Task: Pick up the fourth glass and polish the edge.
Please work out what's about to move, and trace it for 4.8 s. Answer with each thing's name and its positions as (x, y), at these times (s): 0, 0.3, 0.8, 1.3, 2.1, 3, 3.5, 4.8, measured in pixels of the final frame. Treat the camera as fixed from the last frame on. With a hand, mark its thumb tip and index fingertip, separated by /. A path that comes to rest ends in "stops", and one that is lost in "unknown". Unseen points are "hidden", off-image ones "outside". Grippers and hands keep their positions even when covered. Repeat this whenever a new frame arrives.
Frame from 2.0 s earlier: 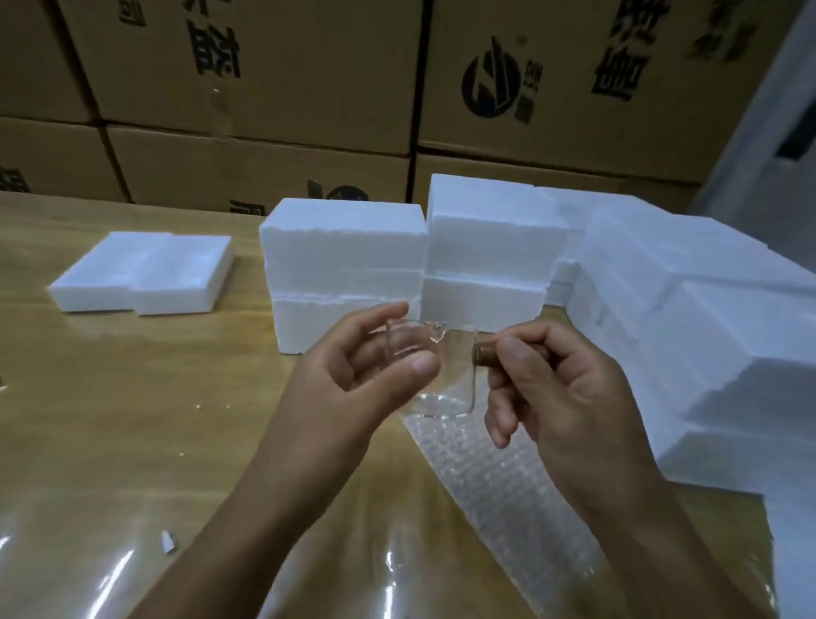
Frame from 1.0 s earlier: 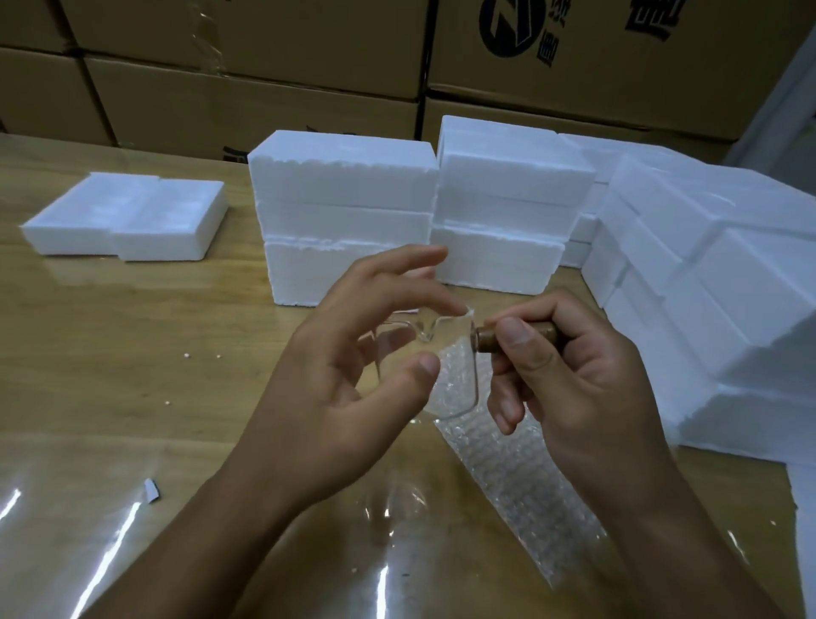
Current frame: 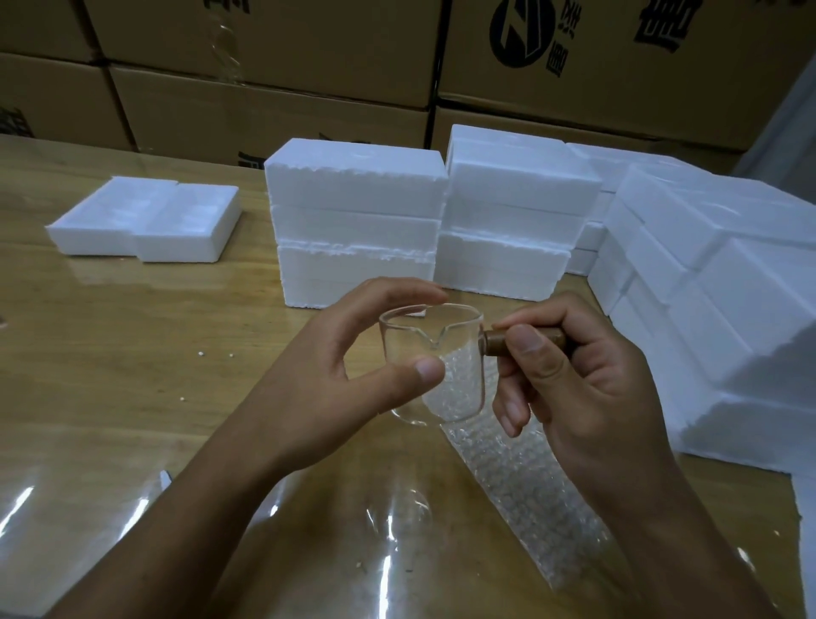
clear glass cup with wooden handle: (433, 362) (448, 342) (456, 328) (439, 349) (444, 354) (476, 319) (472, 315) (432, 320)
left hand: (434, 361)/(450, 299) (446, 345)/(433, 269) (444, 322)/(419, 259) (431, 341)/(462, 299) (445, 326)/(463, 282) (458, 339)/(441, 251) (475, 366)/(447, 246) (467, 325)/(421, 247)
right hand: (515, 331)/(498, 335) (535, 319)/(512, 321) (542, 313)/(517, 317) (514, 322)/(500, 329) (518, 325)/(505, 327) (563, 302)/(539, 304) (559, 302)/(528, 311) (522, 319)/(486, 346)

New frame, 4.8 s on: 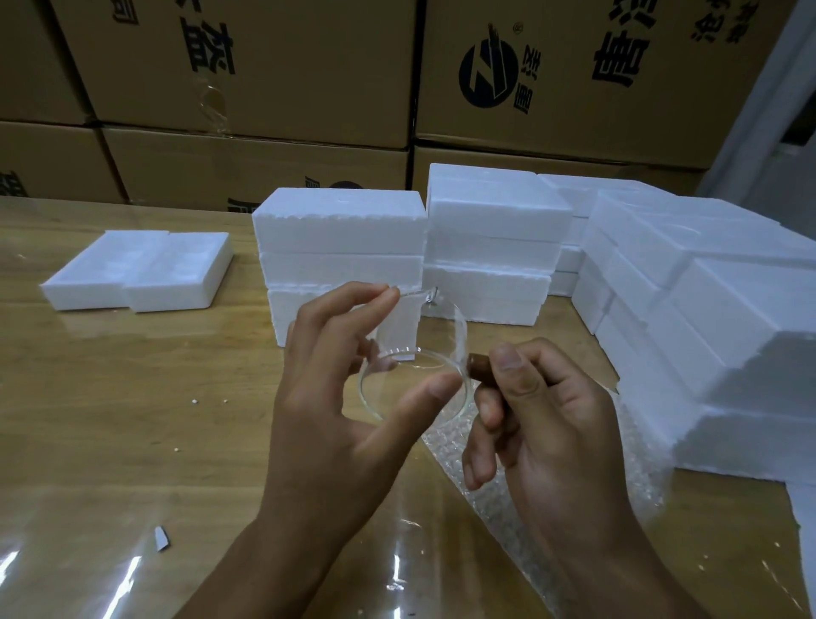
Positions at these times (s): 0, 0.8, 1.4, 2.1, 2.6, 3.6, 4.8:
clear glass cup with wooden handle: (416, 359) (471, 347) (427, 360) (460, 348) (418, 365) (438, 351) (457, 352)
left hand: (446, 364)/(401, 291) (443, 387)/(423, 287) (470, 388)/(404, 318) (418, 363)/(423, 291) (489, 409)/(402, 307) (378, 342)/(407, 307) (406, 359)/(426, 293)
right hand: (500, 352)/(470, 380) (553, 328)/(513, 353) (509, 337)/(473, 375) (535, 336)/(492, 360) (506, 354)/(470, 382) (520, 347)/(491, 357) (533, 338)/(488, 359)

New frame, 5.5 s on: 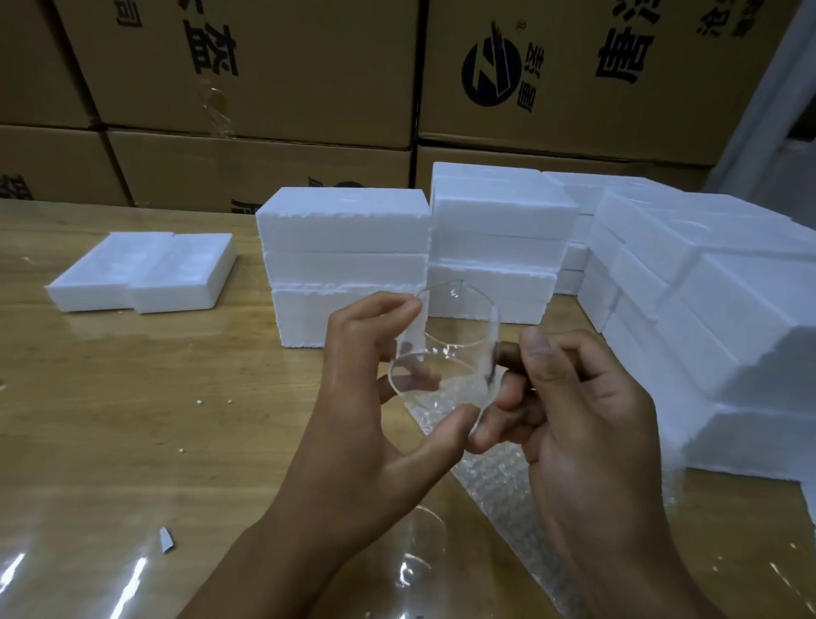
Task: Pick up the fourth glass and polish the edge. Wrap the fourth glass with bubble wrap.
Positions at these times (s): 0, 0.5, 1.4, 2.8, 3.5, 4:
clear glass cup with wooden handle: (446, 352) (420, 350) (433, 357) (602, 298) (596, 298) (574, 305)
bubble wrap pouch: (506, 485) (506, 485) (506, 485) (550, 445) (422, 496) (385, 493)
left hand: (473, 415)/(428, 296) (452, 375)/(403, 292) (407, 340)/(424, 282) (474, 475)/(480, 439) (328, 533)/(345, 513) (496, 581)/(472, 586)
right hand: (534, 335)/(501, 356) (478, 360)/(472, 334) (522, 342)/(488, 348) (702, 290)/(678, 306) (699, 289)/(675, 311) (678, 292)/(648, 309)

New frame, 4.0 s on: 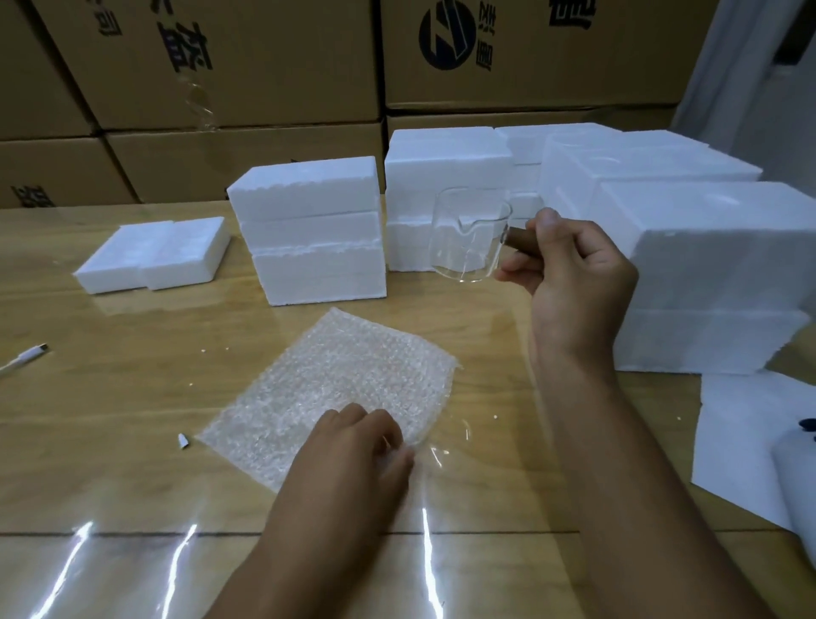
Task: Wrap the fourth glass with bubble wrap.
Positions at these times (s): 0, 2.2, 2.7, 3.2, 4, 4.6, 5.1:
clear glass cup with wooden handle: (469, 234) hidden hidden (329, 390) (285, 394) (285, 394) (304, 391)
bubble wrap pouch: (334, 389) hidden hidden (365, 438) (356, 436) (382, 428) (382, 405)

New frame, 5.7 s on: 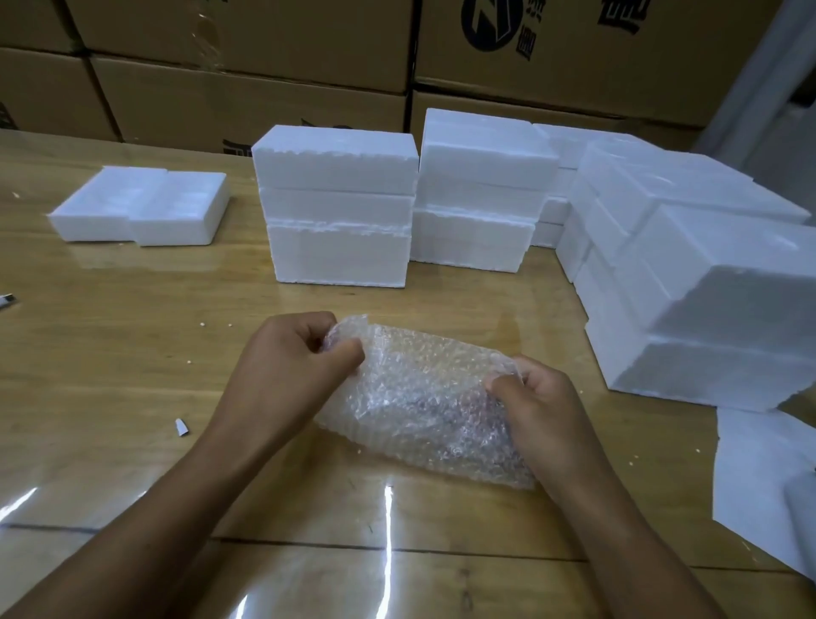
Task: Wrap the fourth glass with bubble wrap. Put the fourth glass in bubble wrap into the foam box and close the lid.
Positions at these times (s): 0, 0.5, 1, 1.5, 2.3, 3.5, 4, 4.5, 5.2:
clear glass cup with wooden handle: (393, 391) (387, 398) (369, 394) (344, 390) (351, 384) hidden hidden hidden (446, 409)
bubble wrap pouch: (423, 401) (424, 410) (389, 397) (366, 395) (387, 393) hidden hidden hidden (502, 397)
white foam box base: (179, 207) (179, 207) (179, 207) (179, 207) (179, 207) hidden hidden hidden (219, 362)
white foam box lid: (102, 204) (102, 204) (102, 204) (102, 204) (102, 204) (102, 204) hidden hidden (188, 298)
left hand: (356, 346)/(328, 370) (365, 341)/(384, 352) (370, 339)/(380, 358) (323, 301)/(341, 288) (403, 448)/(385, 322) unknown
right hand: (487, 374)/(497, 396) (505, 385)/(504, 394) (372, 436)/(370, 360) (362, 445)/(361, 356) (367, 460)/(365, 344) unknown

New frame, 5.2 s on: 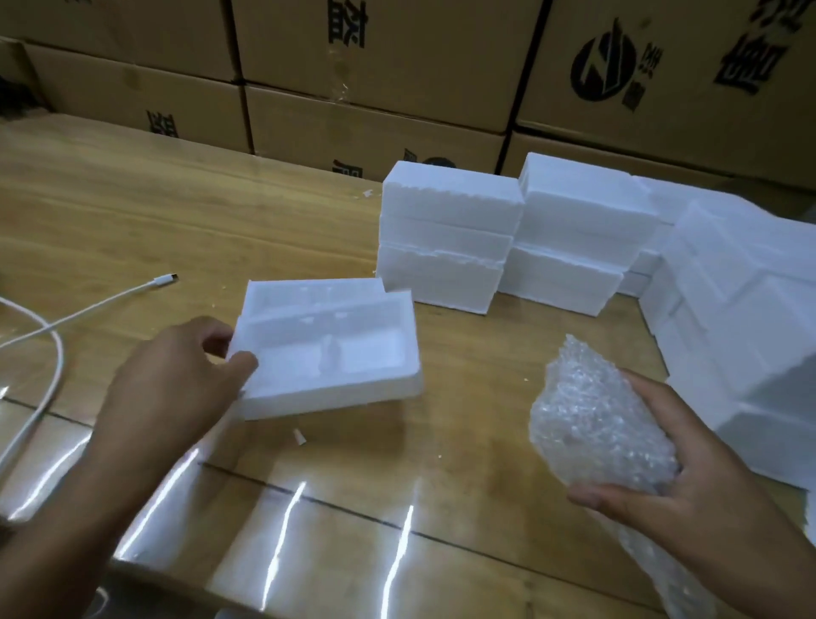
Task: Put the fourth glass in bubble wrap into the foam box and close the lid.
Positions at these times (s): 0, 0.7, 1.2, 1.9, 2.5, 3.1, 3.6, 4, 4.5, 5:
clear glass cup with wooden handle: (599, 428) (590, 396) (495, 397) (467, 398) (473, 410) (468, 411) (478, 411) stops
bubble wrap pouch: (602, 431) (592, 398) (497, 397) (467, 398) (473, 410) (468, 411) (476, 410) stops
white foam box base: (329, 356) (494, 457) stops
left hand: (245, 355)/(247, 348) (461, 379)/(447, 346) (489, 426)/(494, 347) (457, 425)/(460, 349) (458, 450)/(465, 373) (438, 441)/(451, 364) (444, 432)/(436, 409) (450, 435)/(435, 413) (432, 469)/(436, 453) (447, 427)/(456, 389)
right hand: (587, 545)/(588, 364) (567, 471)/(588, 343) (490, 458)/(487, 360) (464, 452)/(455, 351) (480, 448)/(469, 377) (455, 446)/(447, 371) (462, 448)/(450, 376) stops

